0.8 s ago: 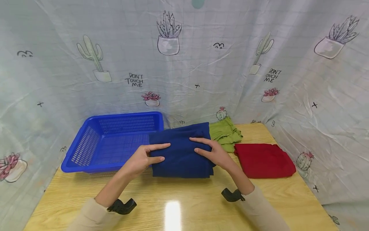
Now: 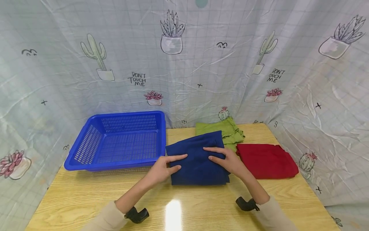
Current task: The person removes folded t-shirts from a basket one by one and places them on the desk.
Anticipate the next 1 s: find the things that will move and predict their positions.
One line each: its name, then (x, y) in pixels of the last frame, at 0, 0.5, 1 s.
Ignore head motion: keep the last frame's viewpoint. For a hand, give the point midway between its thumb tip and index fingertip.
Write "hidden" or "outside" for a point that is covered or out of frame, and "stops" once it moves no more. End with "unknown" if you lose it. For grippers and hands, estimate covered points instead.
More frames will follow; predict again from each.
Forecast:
folded dark blue t-shirt: (197, 160) (202, 170) (203, 167)

